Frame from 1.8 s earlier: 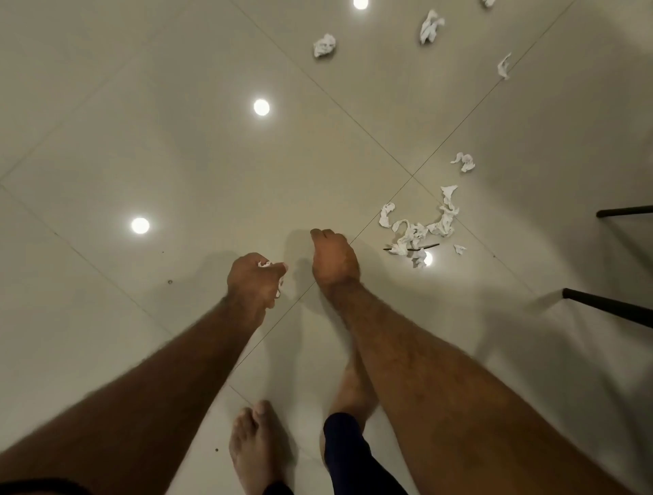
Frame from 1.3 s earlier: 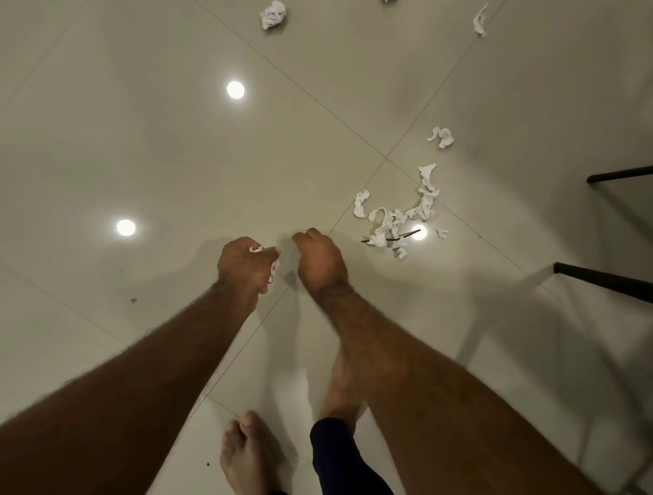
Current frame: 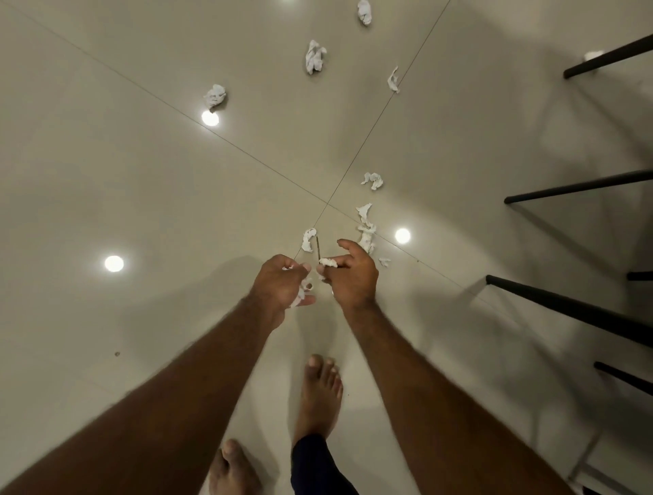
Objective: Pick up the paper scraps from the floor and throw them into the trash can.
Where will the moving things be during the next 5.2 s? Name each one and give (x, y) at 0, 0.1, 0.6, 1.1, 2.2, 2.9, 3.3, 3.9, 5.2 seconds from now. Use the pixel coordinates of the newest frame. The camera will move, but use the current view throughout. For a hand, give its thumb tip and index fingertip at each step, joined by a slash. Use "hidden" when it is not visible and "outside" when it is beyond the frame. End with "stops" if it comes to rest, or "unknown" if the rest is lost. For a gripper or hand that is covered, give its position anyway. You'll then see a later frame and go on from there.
bunch of white paper scraps: (299, 292) (310, 283) (304, 251) (283, 226) (276, 240) (275, 215) (280, 213) (268, 209) (257, 138)
curled white paper scrap: (372, 181) (372, 181) (372, 181) (372, 181) (372, 181) (372, 181) (371, 176) (320, 212) hidden
left hand: (307, 267)/(301, 269) (314, 255)/(317, 259) (314, 243)/(316, 241) (300, 223)/(290, 235) (297, 236)/(283, 249) (295, 210)/(284, 223) (300, 206)/(290, 220) (288, 203)/(277, 218) (286, 145)/(281, 140)
right hand: (319, 270)/(334, 245) (312, 268)/(331, 243) (316, 267)/(336, 236) (356, 233)/(378, 231) (345, 285)/(333, 266) (366, 215)/(355, 204) (380, 181)/(373, 167) (328, 221)/(316, 213) (262, 160)/(288, 112)

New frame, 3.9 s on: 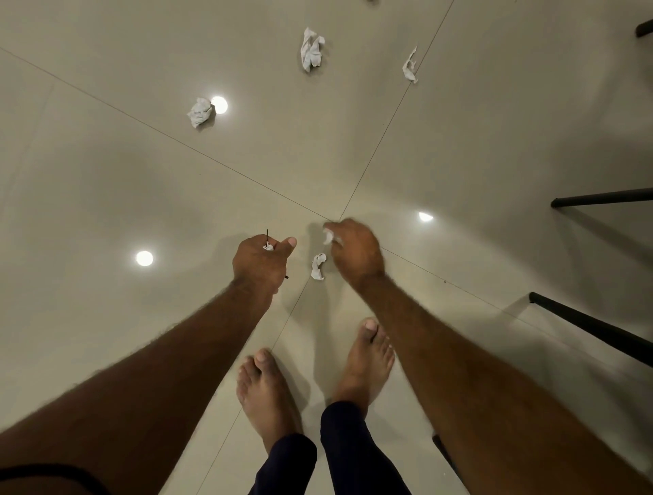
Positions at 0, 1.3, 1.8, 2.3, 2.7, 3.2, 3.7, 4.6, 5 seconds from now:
bunch of white paper scraps: (268, 246) (238, 188) (187, 122) (139, 120) (171, 110) (229, 97) (248, 91) (291, 79) (359, 40)
thin white paper sliver: (410, 66) (410, 66) (410, 66) (410, 66) (410, 66) (410, 66) (410, 66) (398, 63) (386, 33)
left hand: (291, 236)/(279, 255) (274, 195)/(268, 187) (195, 138)/(201, 119) (169, 113)/(157, 128) (198, 103)/(187, 117) (255, 92)/(241, 106) (274, 88)/(260, 100) (317, 76)/(304, 89) outside/(378, 47)
right hand: (338, 249)/(324, 239) (244, 221)/(275, 147) (231, 115)/(224, 74) (202, 129)/(180, 119) (250, 119)/(229, 107) (309, 46)/(307, 34) (350, 59)/(336, 37) (404, 65)/(399, 62) (376, 28)/outside

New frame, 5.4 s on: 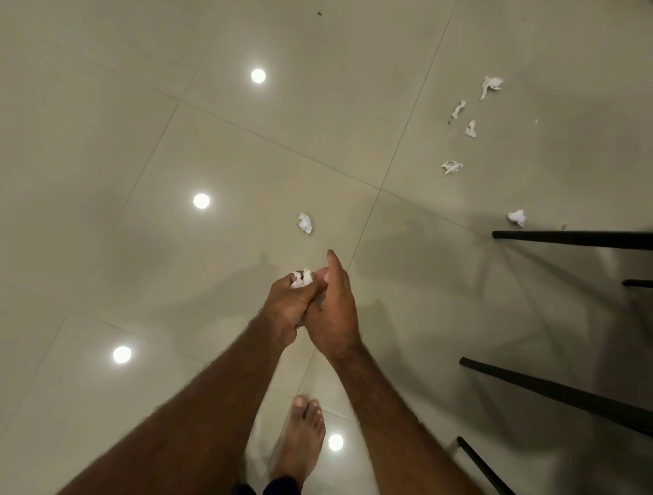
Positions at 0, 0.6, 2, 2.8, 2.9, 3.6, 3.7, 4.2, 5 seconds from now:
bunch of white paper scraps: (303, 280) (293, 220) (388, 190) (439, 159) (437, 161) (416, 154) (418, 154) (419, 144) (440, 125)
oval crumpled paper wad: (305, 223) (305, 223) (394, 203) hidden hidden hidden hidden hidden hidden
small crumpled paper lump: (516, 216) (516, 216) (516, 216) (516, 216) (516, 216) (495, 201) (487, 187) hidden hidden
left hand: (331, 276)/(328, 280) (299, 233)/(300, 230) (399, 203)/(401, 189) (435, 165)/(437, 166) (433, 167)/(436, 168) (413, 160)/(418, 161) (415, 160)/(421, 159) (416, 149)/(422, 149) (437, 133)/(449, 125)
right hand: (310, 293)/(331, 254) (336, 242)/(329, 219) (394, 198)/(407, 194) (468, 186)/(470, 184) (496, 198)/(504, 199) (494, 200)/(499, 194) (483, 189)/(492, 178) (447, 177)/(440, 164) (475, 140)/(476, 128)

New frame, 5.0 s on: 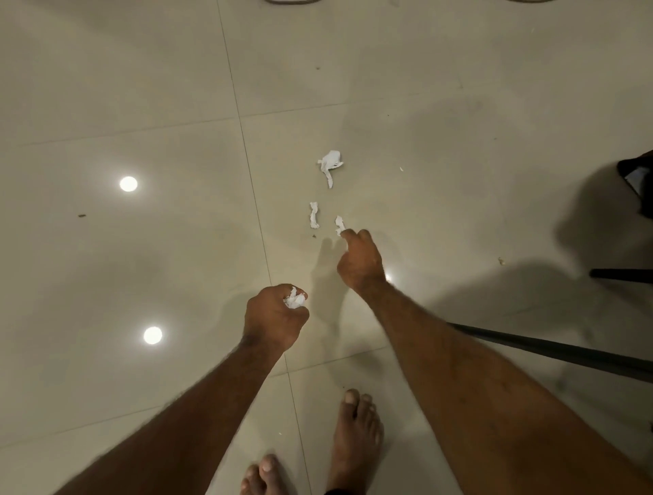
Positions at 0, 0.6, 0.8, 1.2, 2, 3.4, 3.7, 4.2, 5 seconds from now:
bunch of white paper scraps: (295, 298) (282, 282) (285, 267) (288, 247) (285, 186) hidden hidden hidden hidden
narrow white paper strip: (313, 214) (313, 214) (313, 214) (308, 227) hidden hidden hidden hidden hidden
left hand: (298, 308)/(306, 292) (287, 292)/(293, 285) (290, 277)/(297, 264) (292, 258)/(297, 244) (282, 195)/(286, 192) unknown
right hand: (350, 254)/(342, 233) (339, 240)/(327, 229) (328, 229)/(314, 209) (319, 227)/(309, 220) (323, 170)/(317, 154) unknown

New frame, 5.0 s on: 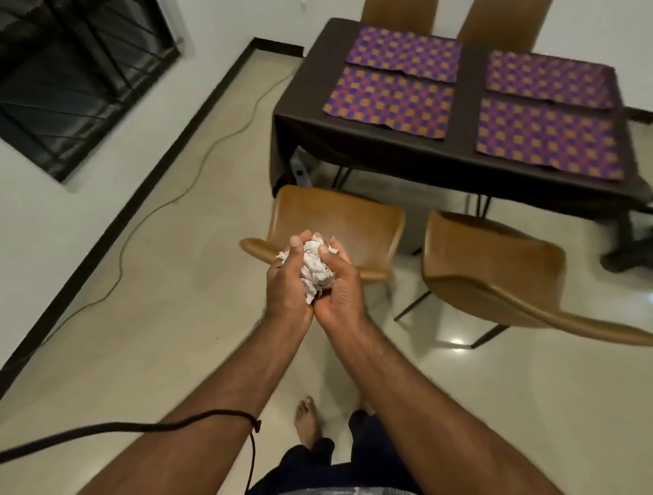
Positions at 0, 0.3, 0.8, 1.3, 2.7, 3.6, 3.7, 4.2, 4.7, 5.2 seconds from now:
bunch of white paper scraps: (315, 269) (427, 299) outside outside outside outside outside outside outside (618, 100)
left hand: (307, 241)/(319, 239) (425, 269)/(430, 268) outside outside outside outside outside outside outside (620, 95)/(615, 99)
right hand: (320, 253)/(328, 242) (432, 284)/(431, 273) outside outside outside outside outside outside outside (626, 94)/(621, 97)

